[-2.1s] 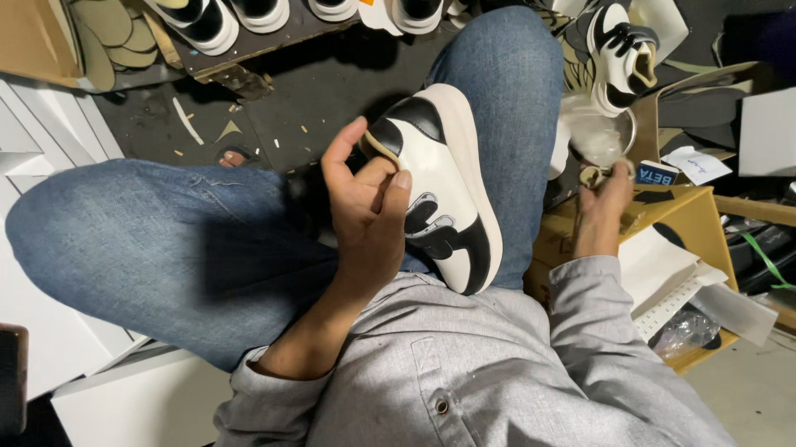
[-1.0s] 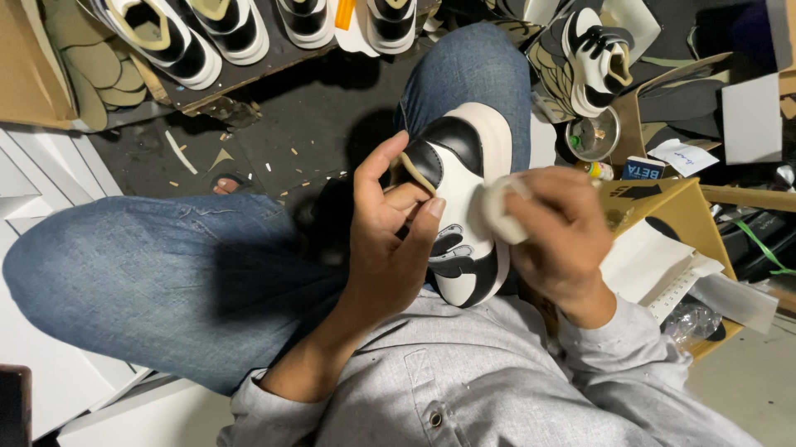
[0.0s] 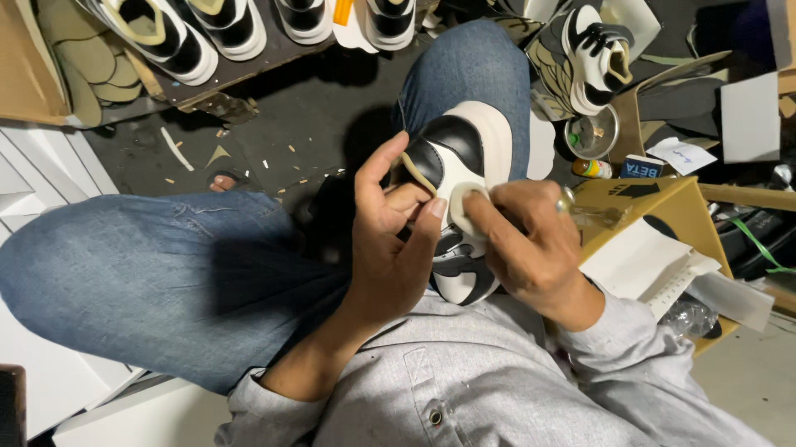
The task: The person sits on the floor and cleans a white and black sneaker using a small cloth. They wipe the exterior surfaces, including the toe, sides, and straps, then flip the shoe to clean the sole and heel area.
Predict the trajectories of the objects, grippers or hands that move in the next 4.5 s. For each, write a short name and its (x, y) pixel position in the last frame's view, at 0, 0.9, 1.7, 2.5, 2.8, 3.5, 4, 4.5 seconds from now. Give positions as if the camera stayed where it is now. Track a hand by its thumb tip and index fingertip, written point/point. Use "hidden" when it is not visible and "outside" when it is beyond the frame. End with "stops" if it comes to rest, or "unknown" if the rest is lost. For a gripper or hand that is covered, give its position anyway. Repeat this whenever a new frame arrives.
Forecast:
white and black velcro sneaker: (458, 199) (454, 198) (464, 198) (471, 206) (474, 209) (487, 208) (503, 208) (444, 170)
small off-white cloth: (465, 206) (460, 224) (455, 192) (501, 252) (514, 252) (540, 201) (528, 218) (515, 235)
left hand: (441, 214)/(408, 149) (430, 212)/(397, 142) (436, 211)/(407, 136) (452, 222)/(410, 141) (414, 240)/(355, 181) (486, 275)/(447, 197) (503, 298)/(455, 191) (417, 216)/(416, 149)
right hand: (493, 227)/(469, 206) (490, 246)/(461, 231) (481, 210)/(454, 190) (522, 266)/(497, 258) (529, 265)/(503, 263) (528, 208)/(531, 200) (520, 209)/(529, 195) (504, 236)/(504, 234)

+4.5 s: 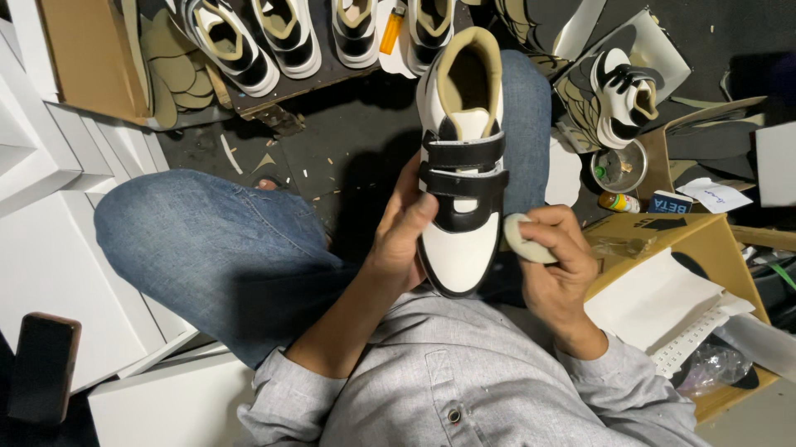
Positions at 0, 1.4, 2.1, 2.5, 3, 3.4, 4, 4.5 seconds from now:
white and black velcro sneaker: (461, 164) (430, 162) (429, 164) (427, 161) (420, 162) (413, 159) (406, 157) (415, 160)
small off-white cloth: (526, 238) (447, 247) (447, 228) (446, 229) (453, 219) (435, 235) (450, 227) (441, 231)
left hand: (435, 206)/(439, 152) (391, 187)/(392, 144) (393, 185)/(403, 146) (388, 185)/(398, 147) (384, 187)/(394, 150) (382, 183)/(389, 143) (376, 186)/(385, 142) (383, 190)/(389, 149)
right hand: (516, 240)/(516, 236) (460, 257)/(448, 251) (457, 232)/(444, 230) (458, 233)/(441, 232) (461, 228)/(450, 221) (450, 234)/(435, 232) (452, 228)/(442, 230) (444, 233)/(434, 230)

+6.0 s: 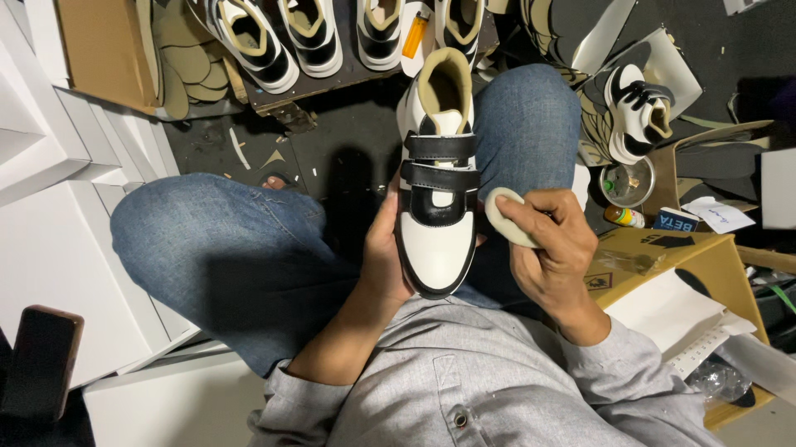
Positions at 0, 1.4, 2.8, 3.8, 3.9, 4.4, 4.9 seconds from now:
white and black velcro sneaker: (438, 174) (450, 196) (462, 215) stops
small off-white cloth: (506, 216) (493, 264) (508, 215) (555, 209) (508, 205) (506, 196) (513, 196)
left hand: (403, 195)/(421, 166) (401, 218)/(464, 227) (402, 241)/(487, 237) stops
right hand: (519, 221)/(501, 210) (497, 277)/(494, 257) (522, 225)/(498, 219) (551, 208)/(583, 176) (523, 227)/(512, 209) (526, 215)/(501, 216) (534, 216)/(508, 219)

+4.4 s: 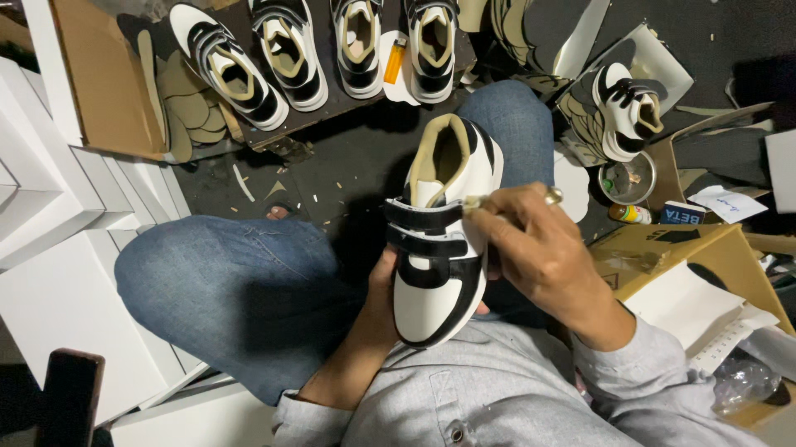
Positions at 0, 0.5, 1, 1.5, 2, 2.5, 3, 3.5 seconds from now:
small off-white cloth: (473, 209) (478, 208) (537, 187) (483, 202) (564, 179) (474, 232) (558, 218) hidden
left hand: (389, 255)/(475, 249) (383, 256)/(472, 251) (383, 256)/(472, 253) (385, 254)/(473, 252) (378, 249)/(465, 243) (387, 244)/(469, 248) (377, 244)/(465, 231) (396, 229)/(451, 223)
right hand: (495, 224)/(469, 228) (500, 226)/(475, 231) (542, 182)/(531, 167) (505, 218)/(481, 222) (576, 176)/(581, 161) (491, 259)/(475, 249) (565, 223)/(561, 215) (561, 242)/(554, 221)

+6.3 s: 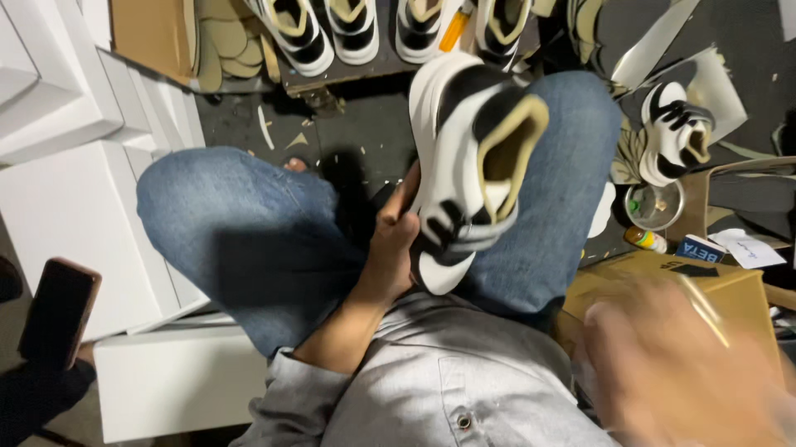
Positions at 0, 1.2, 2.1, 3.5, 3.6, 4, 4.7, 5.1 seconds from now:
white and black velcro sneaker: (466, 174) (567, 179) (597, 141) (572, 139) (555, 143) (487, 139) (216, 53) (337, 97)
left hand: (411, 223)/(427, 166) (506, 230)/(517, 190) (526, 188)/(596, 138) (535, 209)/(535, 130) (512, 214)/(510, 135) (466, 220)/(470, 194) (241, 146)/(221, 129) (304, 149)/(286, 108)
right hand: (582, 352)/(607, 338) (583, 239)/(527, 237) (623, 227)/(633, 172) (675, 185)/(680, 174) (618, 219)/(621, 207) (542, 263)/(525, 254) (595, 100)/(586, 91) (472, 111)/(462, 107)

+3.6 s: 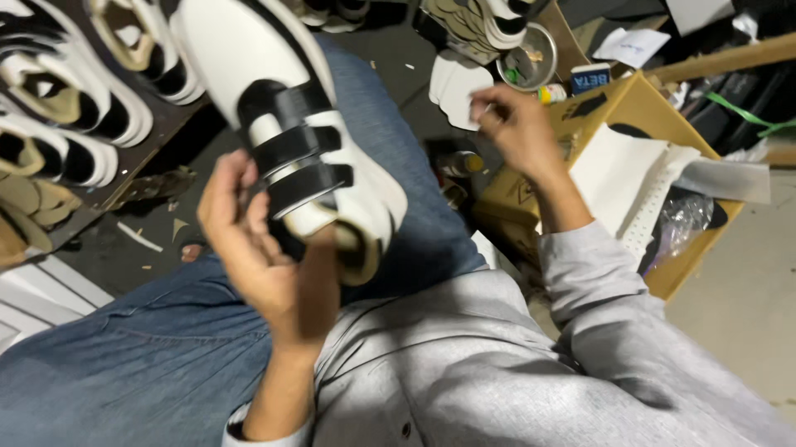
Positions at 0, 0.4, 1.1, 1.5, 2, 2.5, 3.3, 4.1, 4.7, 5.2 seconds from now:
white and black velcro sneaker: (296, 139) (259, 160) outside (50, 246) (13, 260) (8, 262) (27, 247) (1, 238) (7, 236) (13, 234)
orange lighter: (197, 40) (197, 40) (197, 40) (197, 40) (198, 29) (194, 51) hidden (178, 198) stops
left hand: (317, 229)/(234, 173) (298, 250)/(289, 221) outside (57, 324)/(9, 295) (61, 332)/outside (66, 319)/outside (117, 300)/(23, 286) (107, 302)/(19, 276) (102, 300)/(38, 269) (103, 300)/(49, 265)
right hand: (472, 119)/(469, 104) (453, 189)/(434, 191) (364, 24)/(351, 19) (272, 110)/(265, 109) (217, 67)/(213, 65) (218, 75)/(211, 43) (153, 162)/(197, 198) (177, 222)/(211, 203) (185, 224)/(212, 203) (192, 221)/(214, 205)

